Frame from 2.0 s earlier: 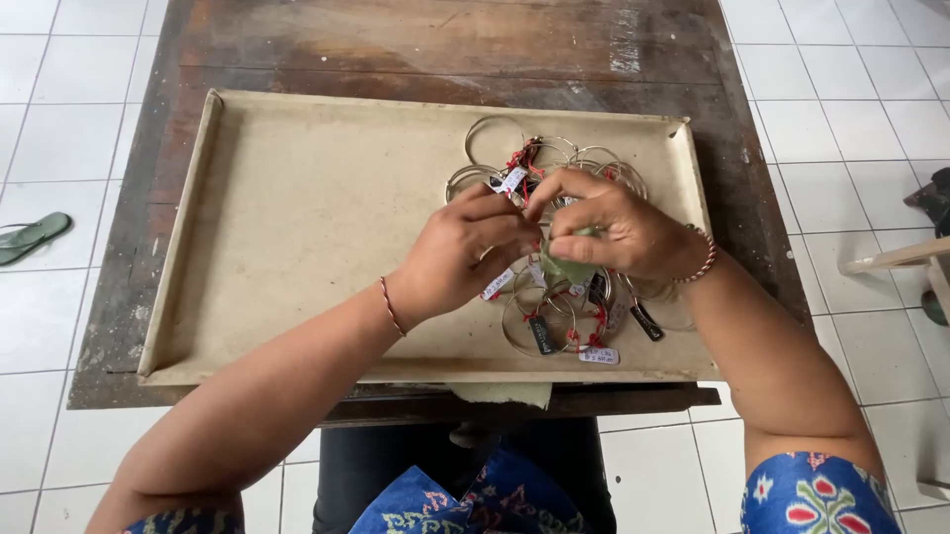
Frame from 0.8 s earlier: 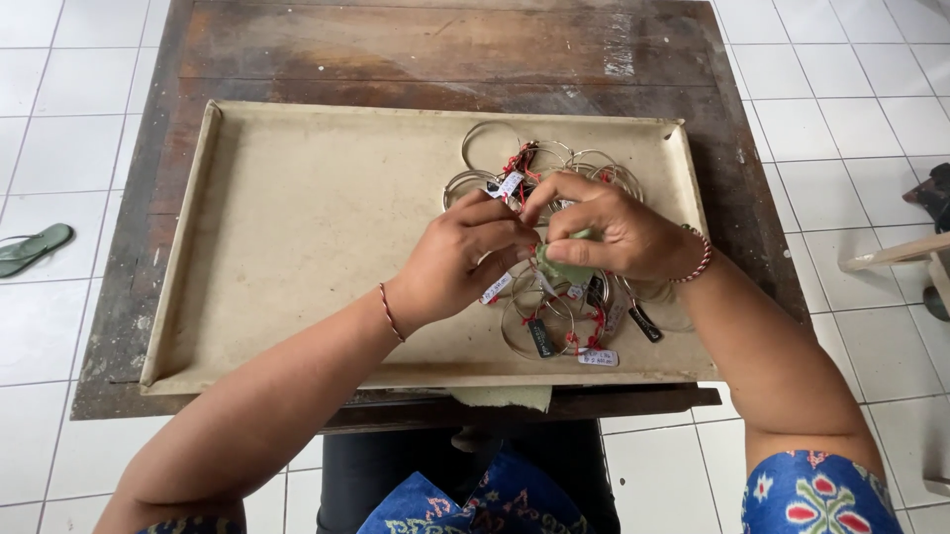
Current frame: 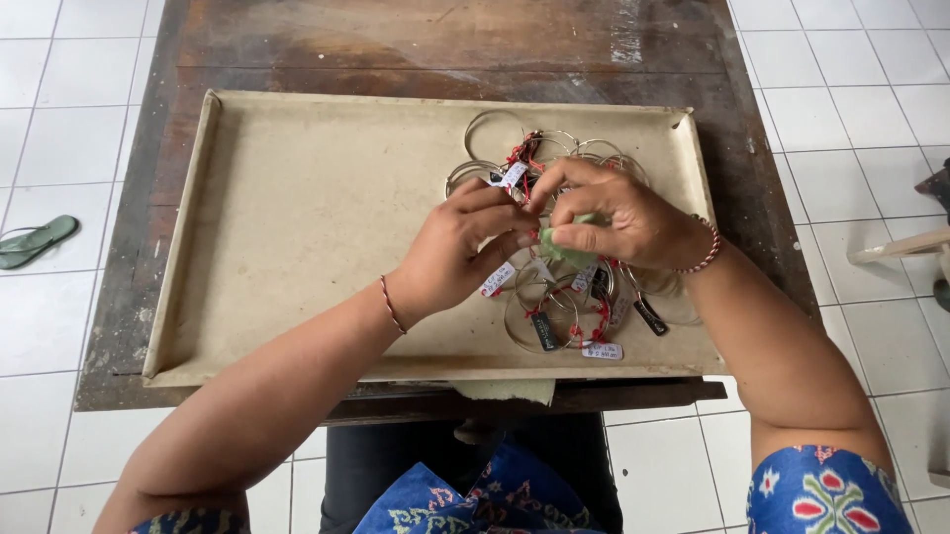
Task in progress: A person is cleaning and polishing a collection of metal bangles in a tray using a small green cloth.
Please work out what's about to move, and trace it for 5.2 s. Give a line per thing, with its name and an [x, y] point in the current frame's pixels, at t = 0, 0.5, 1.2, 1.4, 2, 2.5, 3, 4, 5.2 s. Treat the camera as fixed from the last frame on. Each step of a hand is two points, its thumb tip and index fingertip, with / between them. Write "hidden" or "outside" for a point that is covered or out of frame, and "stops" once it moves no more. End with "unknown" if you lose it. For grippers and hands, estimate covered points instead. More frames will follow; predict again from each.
left hand: [535, 236]/[539, 233] [525, 230]/[533, 228] [536, 235]/[542, 230] [524, 224]/[535, 224] [522, 223]/[530, 226] [541, 236]/[544, 232] [532, 235]/[531, 235] [520, 219]/[530, 224] [519, 219]/[530, 220]
right hand: [556, 234]/[569, 248] [570, 226]/[586, 242] [550, 236]/[569, 248] [566, 221]/[578, 239] [554, 225]/[567, 242] [547, 232]/[566, 250] [548, 238]/[568, 252] [559, 214]/[572, 230] [566, 206]/[582, 232]

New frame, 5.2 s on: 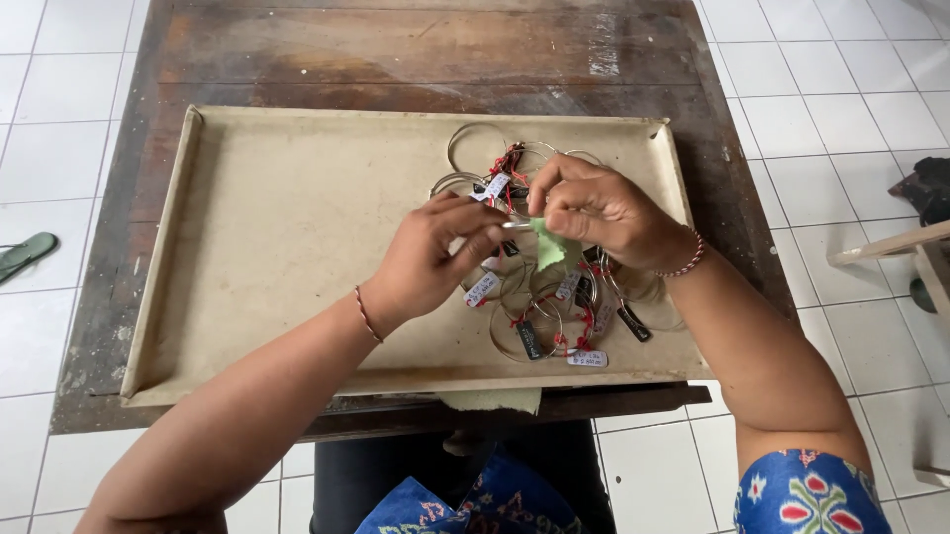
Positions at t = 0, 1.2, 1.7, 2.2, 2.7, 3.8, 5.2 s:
small green polishing cloth: [552, 245] [551, 253] [557, 249] [567, 247] [567, 265] [543, 253] [549, 267]
left hand: [501, 229]/[512, 230] [506, 236]/[515, 233] [501, 232]/[512, 232] [495, 225]/[508, 225] [494, 218]/[505, 221] [491, 221]/[499, 217] [513, 252]/[514, 248]
right hand: [547, 216]/[563, 241] [545, 227]/[559, 247] [555, 220]/[563, 245] [544, 222]/[554, 241] [534, 230]/[549, 250] [536, 229]/[542, 241] [524, 243]/[539, 253]

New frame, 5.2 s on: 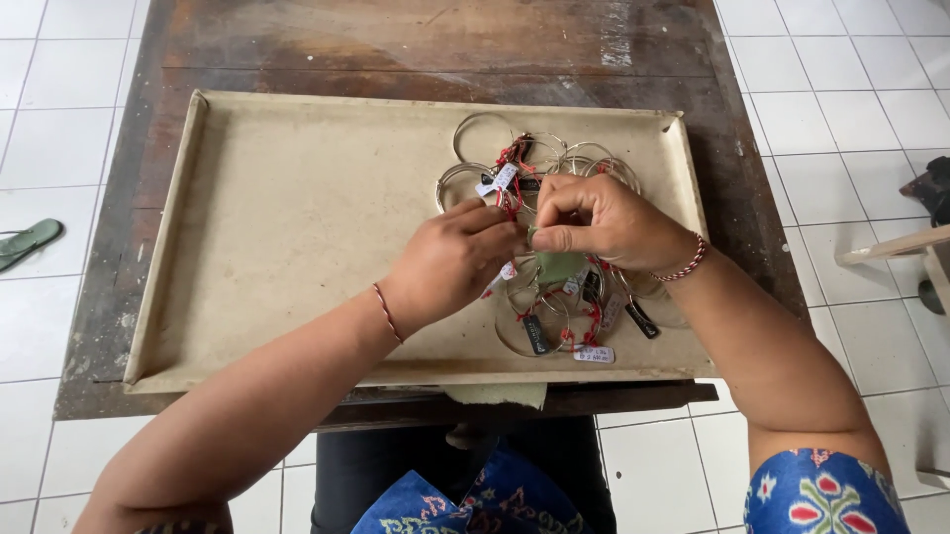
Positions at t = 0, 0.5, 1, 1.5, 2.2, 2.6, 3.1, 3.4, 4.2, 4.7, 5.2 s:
small green polishing cloth: [557, 263] [539, 248] [542, 240] [536, 263] [550, 250] [545, 257] [548, 255] [540, 257] [540, 241] [551, 266] [549, 237]
left hand: [520, 247]/[521, 243] [509, 231]/[513, 227] [517, 234]/[515, 230] [525, 244]/[515, 245] [517, 232]/[522, 226] [525, 239]/[522, 235] [527, 242]/[528, 231] [520, 237]/[518, 238] [524, 240]/[524, 236] [523, 246]/[518, 245] [509, 226]/[517, 224]
right hand: [532, 238]/[546, 249] [549, 234]/[560, 243] [548, 229]/[552, 241] [528, 255]/[535, 256] [557, 233]/[558, 239] [540, 241]/[550, 258] [546, 240]/[555, 251] [537, 247]/[544, 254] [547, 236]/[558, 244] [529, 247]/[542, 251] [551, 213]/[532, 205]

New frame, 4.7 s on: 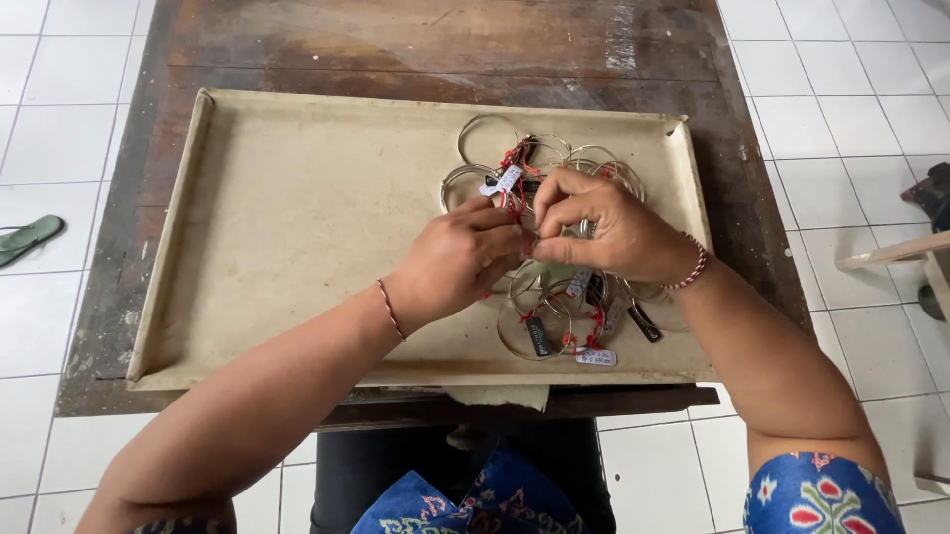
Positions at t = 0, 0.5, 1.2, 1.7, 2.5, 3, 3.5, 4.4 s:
small green polishing cloth: [555, 270] [554, 241] [550, 262] [567, 260] [550, 250] [552, 269] stops
silver bangle with tags: [530, 245] [523, 226] [525, 237] [532, 236] stops
left hand: [528, 250]/[522, 249] [514, 230]/[522, 228] [524, 244]/[527, 241] [522, 244]/[529, 239] [528, 244]/[532, 239] [531, 247]/[533, 248] [527, 245]/[522, 253] [527, 240]/[517, 253]
right hand: [534, 251]/[546, 255] [557, 217]/[538, 209] [530, 241]/[544, 254] [546, 243]/[562, 257] [539, 242]/[554, 258] [534, 254]/[555, 265] [538, 255]/[559, 271] [542, 250]/[561, 263]

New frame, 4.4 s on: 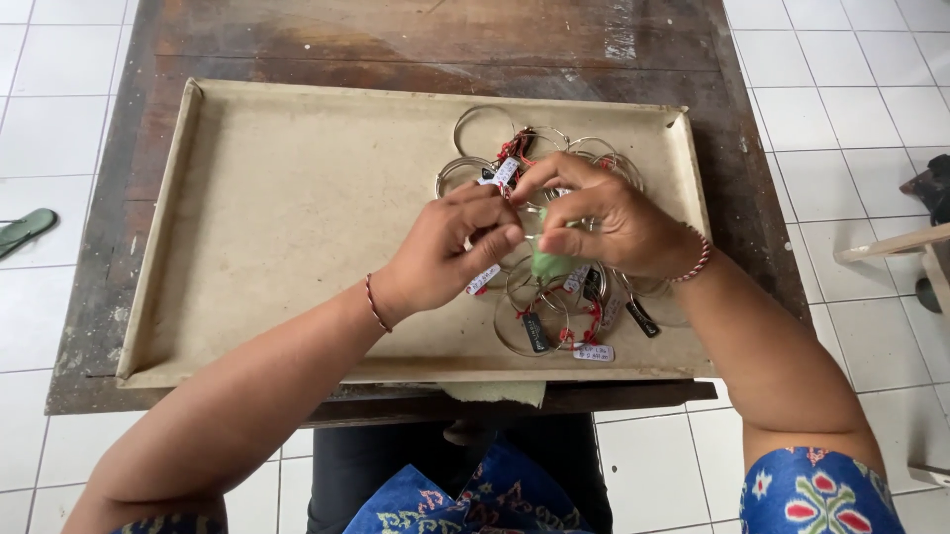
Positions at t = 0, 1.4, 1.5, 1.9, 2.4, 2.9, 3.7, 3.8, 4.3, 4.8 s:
small green polishing cloth: [551, 258] [538, 222] [539, 215] [537, 202] [550, 237] [553, 207] [549, 259] [550, 250] [552, 233] [548, 217]
silver bangle with tags: [528, 233] [508, 216] [507, 207] [512, 177] [522, 214] [526, 178] [526, 238] [528, 227] [519, 205] [514, 189]
left hand: [522, 231]/[512, 245] [497, 217]/[489, 241] [492, 206]/[489, 230] [503, 181]/[513, 184] [514, 218]/[524, 228] [523, 172]/[532, 173] [522, 243]/[524, 254] [521, 228]/[525, 237] [501, 194]/[502, 216] [478, 194]/[494, 192]
right hand: [538, 241]/[558, 255] [538, 211]/[544, 225] [534, 198]/[541, 215] [523, 170]/[536, 192] [532, 216]/[549, 235] [541, 175]/[556, 203] [531, 232]/[547, 257] [537, 220]/[552, 247] [536, 207]/[549, 220] [543, 193]/[557, 213]

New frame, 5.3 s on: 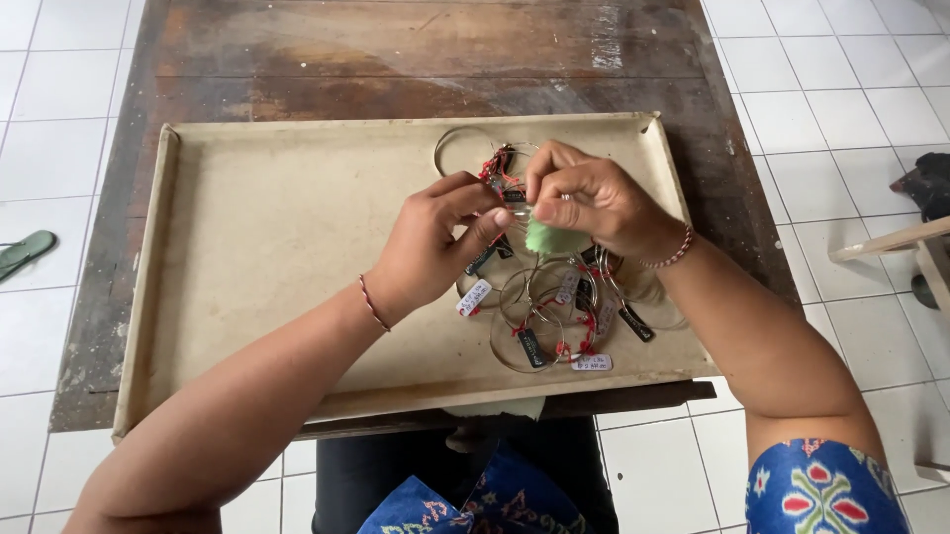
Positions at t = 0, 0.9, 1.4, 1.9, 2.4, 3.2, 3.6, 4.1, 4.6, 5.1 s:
small green polishing cloth: [552, 237] [543, 243] [551, 243] [560, 237] [548, 226] [544, 228] [550, 222] [546, 225] [540, 232] [544, 215]
right hand: [532, 207]/[547, 230] [528, 219]/[547, 237] [529, 223]/[547, 240] [540, 217]/[556, 237] [543, 214]/[557, 233] [545, 214]/[554, 233] [554, 203]/[563, 227] [543, 210]/[557, 232] [534, 220]/[549, 239] [548, 184]/[566, 220]

